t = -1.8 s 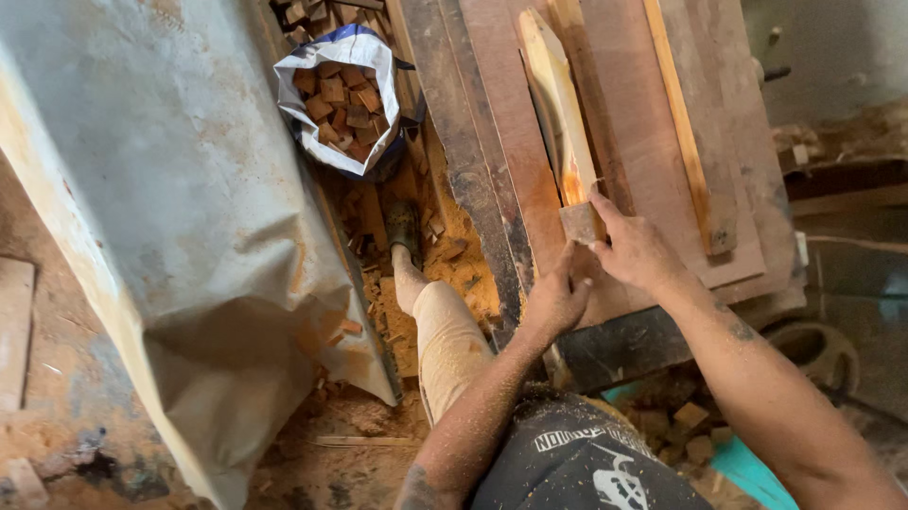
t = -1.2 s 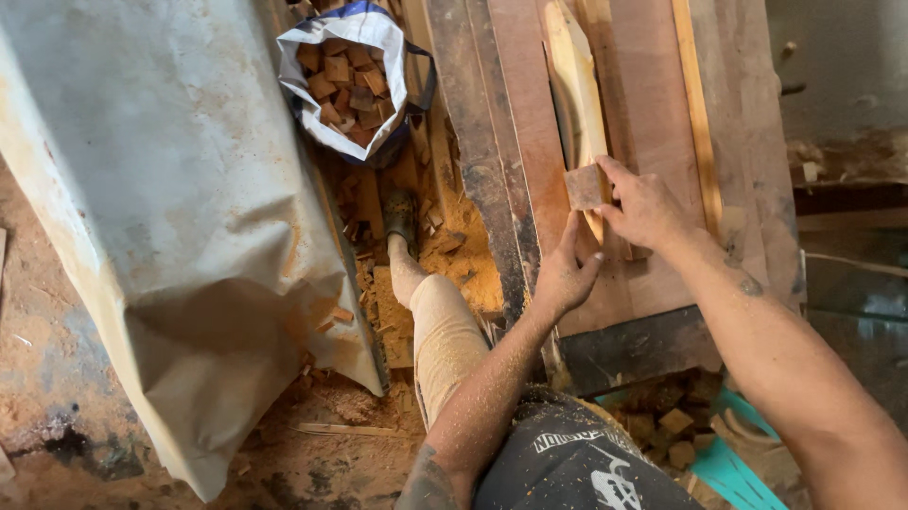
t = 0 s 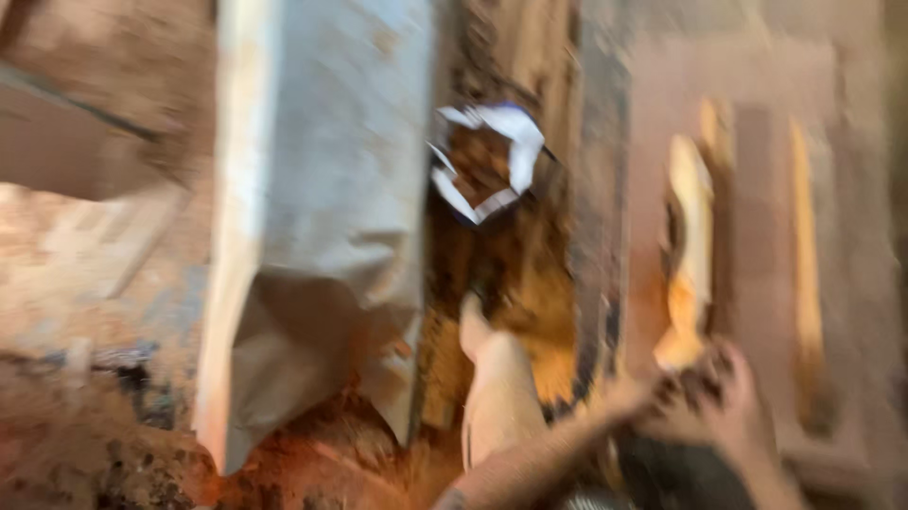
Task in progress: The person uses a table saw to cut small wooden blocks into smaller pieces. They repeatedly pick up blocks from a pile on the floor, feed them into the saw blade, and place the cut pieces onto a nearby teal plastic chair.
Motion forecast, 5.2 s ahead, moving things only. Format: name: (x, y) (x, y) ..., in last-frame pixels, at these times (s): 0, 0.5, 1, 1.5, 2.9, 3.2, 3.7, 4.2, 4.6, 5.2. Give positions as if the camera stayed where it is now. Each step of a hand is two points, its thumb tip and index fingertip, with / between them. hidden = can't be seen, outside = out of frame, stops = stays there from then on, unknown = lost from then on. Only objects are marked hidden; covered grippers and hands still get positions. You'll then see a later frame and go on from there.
orange-brown wooden block: (678, 351) (695, 401) (691, 339) (696, 306) (664, 402) (620, 246) (629, 285) (675, 373) (729, 425) (715, 346)
orange wood offcut: hidden hidden (689, 257) (689, 257) (689, 257) (689, 257) (698, 334) (714, 344) (729, 353) hidden
left hand: (677, 365)/(686, 386) (680, 387)/(689, 376) (686, 403)/(671, 354) (698, 379)/(673, 322) (641, 403)/(642, 401) (607, 249)/(606, 258) (622, 266)/(613, 270) (654, 353)/(661, 353) (684, 392)/(693, 364) (717, 415)/(698, 358)
right hand: (689, 376)/(713, 339) (710, 438)/(715, 380) (700, 361)/(712, 313) (708, 325)/(714, 279) (670, 444)/(700, 398) (692, 453)/(709, 423) outside/(717, 494) (711, 429)/(750, 385) (733, 452)/(756, 417) (728, 368)/(742, 325)

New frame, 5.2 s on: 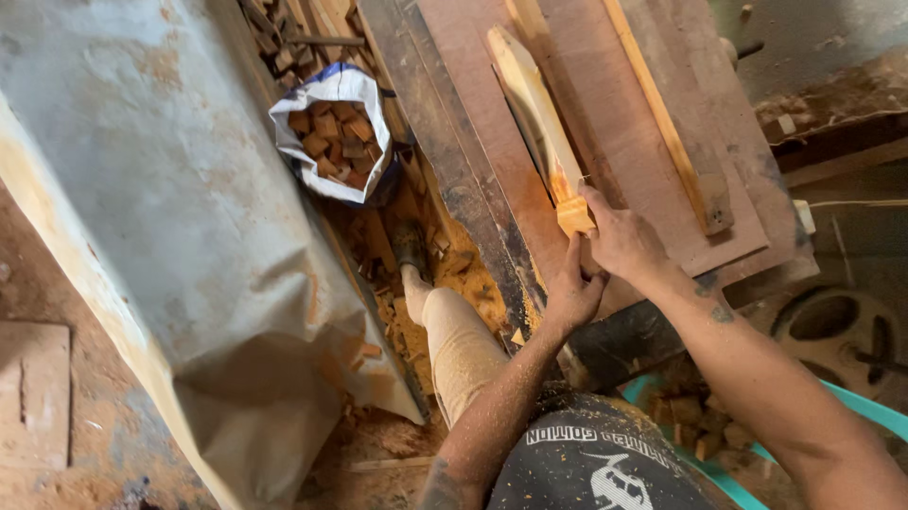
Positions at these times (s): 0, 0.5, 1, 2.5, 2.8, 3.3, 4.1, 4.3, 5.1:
orange-brown wooden block: (575, 215) (561, 189) (553, 163) (558, 191) (545, 166) (587, 310) hidden hidden hidden
left hand: (603, 275)/(570, 232) (601, 258)/(575, 217) (618, 311)/(609, 290) (593, 249)/(564, 210) (617, 295)/(599, 268) (569, 311)/(558, 296) (510, 270)/(502, 251) (543, 242)/(556, 218) (465, 347)/(460, 329)
right hand: (591, 231)/(585, 185) (575, 200)/(566, 155) (567, 167)/(555, 135) (570, 204)/(564, 159) (558, 172)/(545, 130) (612, 328)/(598, 282) (647, 383)/(650, 364) (642, 403)/(645, 390) (678, 347)/(680, 346)

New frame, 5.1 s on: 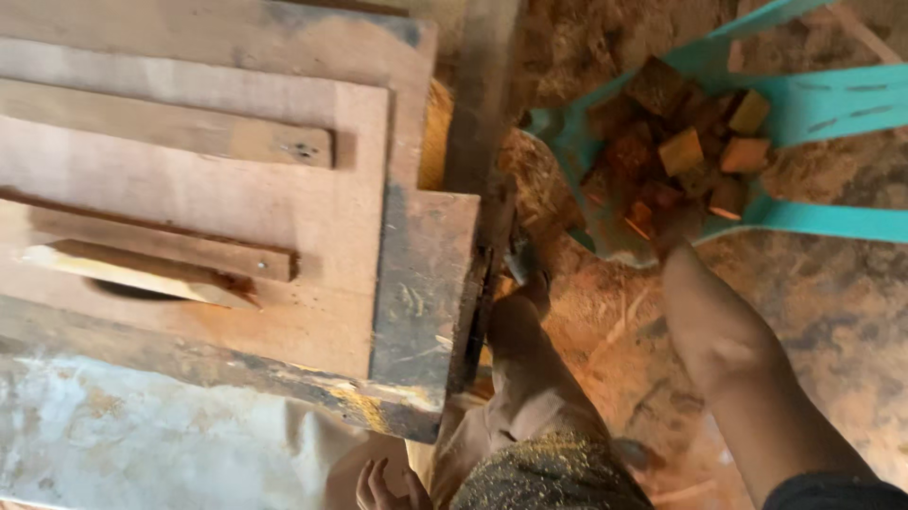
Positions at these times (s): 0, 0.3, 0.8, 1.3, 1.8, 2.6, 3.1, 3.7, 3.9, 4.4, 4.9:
pinkish wooden block: hidden hidden (622, 339) (389, 496) (371, 422) (266, 395) (217, 355) (356, 415) (346, 423) (300, 384) (263, 380)
left hand: (404, 471)/(383, 465) (402, 471)/(380, 467) (355, 488)/(329, 477) (393, 509)/(399, 483) (393, 435)/(396, 414) (365, 411)/(332, 384) (425, 418)/(412, 378) (368, 408)/(363, 379) (356, 408)/(351, 374) (371, 413)/(337, 375) (351, 405)/(330, 372)
right hand: (670, 198)/(676, 191) (672, 211)/(671, 200) (616, 326)/(585, 330) outside/(375, 479) (378, 452)/(326, 413) (282, 399)/(233, 376) (236, 364)/(189, 343) (345, 446)/(314, 408) (350, 475)/(296, 431) (301, 405)/(255, 380) (274, 385)/(229, 357)

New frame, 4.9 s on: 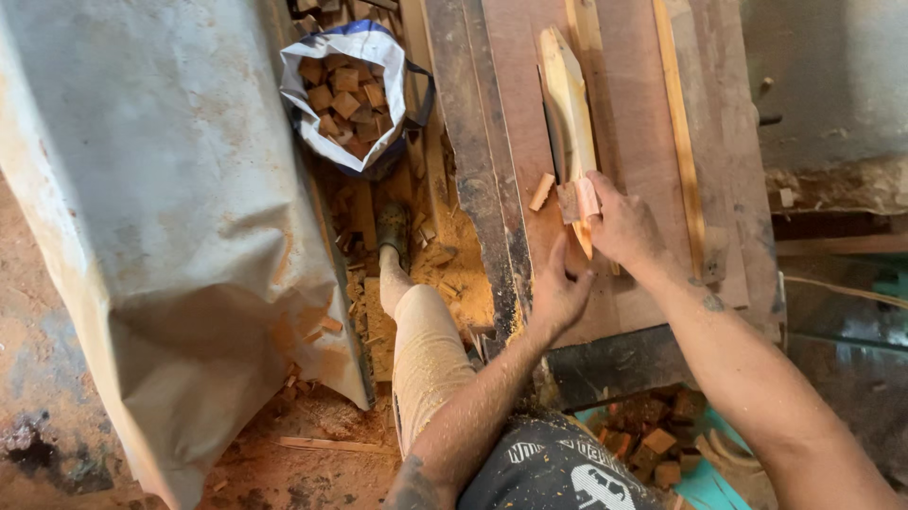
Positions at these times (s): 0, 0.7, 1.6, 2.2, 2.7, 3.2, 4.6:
pinkish wooden block: (577, 200) (585, 229) (579, 231) (572, 165) (590, 267) (598, 283) (586, 236)
left hand: (589, 277)/(556, 238) (579, 287)/(583, 288) (596, 284)/(580, 239) (615, 308)/(597, 270) (576, 282)/(576, 279) (574, 271)/(582, 267) (562, 296)/(563, 285)
right hand: (592, 216)/(593, 168) (603, 249)/(598, 205) (590, 245)/(597, 199) (580, 177)/(582, 132) (603, 305)/(625, 273) (617, 307)/(605, 250) (599, 256)/(601, 211)

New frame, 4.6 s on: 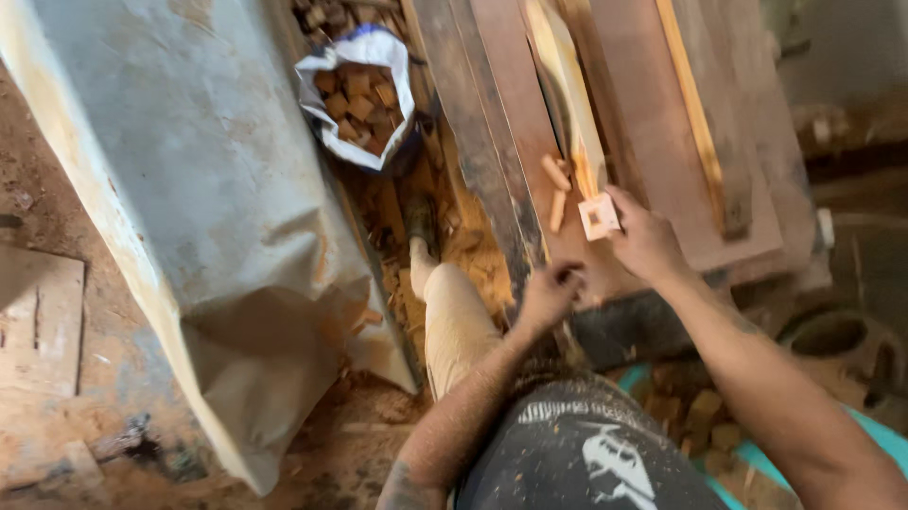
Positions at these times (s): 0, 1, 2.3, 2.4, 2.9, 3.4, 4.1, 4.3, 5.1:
weathered brown wooden block: hidden hidden (707, 383) (711, 393) (720, 364) (579, 321) (554, 231) (550, 217) (536, 161)
pinkish wood offcut: (558, 211) (544, 264) hidden hidden hidden hidden hidden hidden hidden
left hand: (581, 278)/(582, 268) (542, 238)/(530, 219) unknown
right hand: (614, 234)/(611, 188) (627, 413)/(627, 404) (703, 376)/(713, 382) (712, 389)/(706, 386) (727, 391)/(734, 344) (601, 356)/(600, 292) (566, 255)/(563, 202) (561, 236)/(559, 184) (546, 180)/(542, 131)

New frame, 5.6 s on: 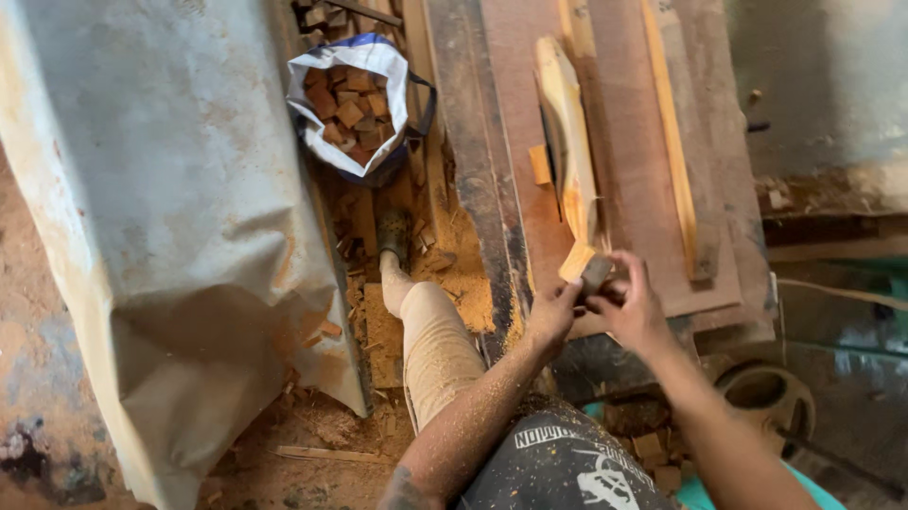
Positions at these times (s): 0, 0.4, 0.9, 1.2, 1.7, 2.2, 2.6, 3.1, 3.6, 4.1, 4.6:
weathered brown wooden block: (586, 268) (600, 292) (582, 224) (576, 201) (568, 156) (594, 269) (498, 137) (512, 212) (588, 297) (597, 221) (586, 191)
left hand: (575, 280)/(581, 281) (577, 278)/(591, 271) (597, 289)/(570, 241) (595, 272)/(563, 230) (593, 283)/(574, 253) (581, 273)/(581, 273) (497, 150)/(498, 156) (505, 215)/(503, 213) (578, 279)/(585, 276) (591, 276)/(583, 244) (610, 268)/(592, 223)
right hand: (594, 294)/(614, 256) (616, 320)/(598, 262) (593, 242)/(594, 194) (584, 217)/(584, 171) (579, 172)/(579, 126) (606, 292)/(612, 245) (627, 346)/(632, 316) (637, 361)/(639, 344) (612, 315)/(603, 261) (610, 240)/(614, 196) (600, 201)/(598, 158)

